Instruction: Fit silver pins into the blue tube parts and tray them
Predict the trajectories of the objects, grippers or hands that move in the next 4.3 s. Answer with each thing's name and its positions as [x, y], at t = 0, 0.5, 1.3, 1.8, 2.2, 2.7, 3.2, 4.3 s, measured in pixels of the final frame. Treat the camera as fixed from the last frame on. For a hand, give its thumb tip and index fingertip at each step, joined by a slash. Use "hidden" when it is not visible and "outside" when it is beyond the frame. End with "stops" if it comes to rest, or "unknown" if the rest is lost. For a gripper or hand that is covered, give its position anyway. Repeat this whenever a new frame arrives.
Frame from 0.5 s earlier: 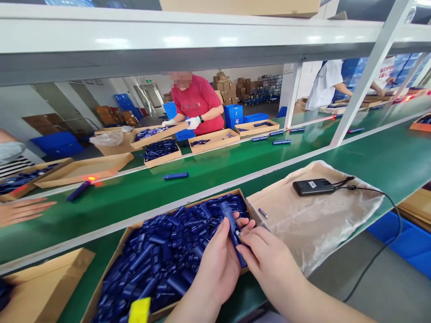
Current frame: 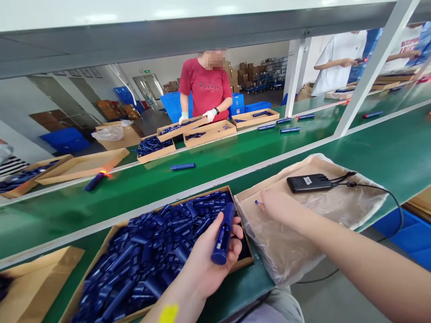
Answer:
blue tube body: [224, 233] [222, 265] [161, 285] [148, 312] [153, 311] [173, 275] [178, 271] [175, 183]
left hand: [225, 216]/[239, 221] [228, 233]/[233, 250] [161, 266]/[181, 262] [142, 321]/[163, 293] [155, 319]/[171, 297] [171, 262]/[187, 253] [174, 253]/[195, 244] [176, 188]/[176, 186]

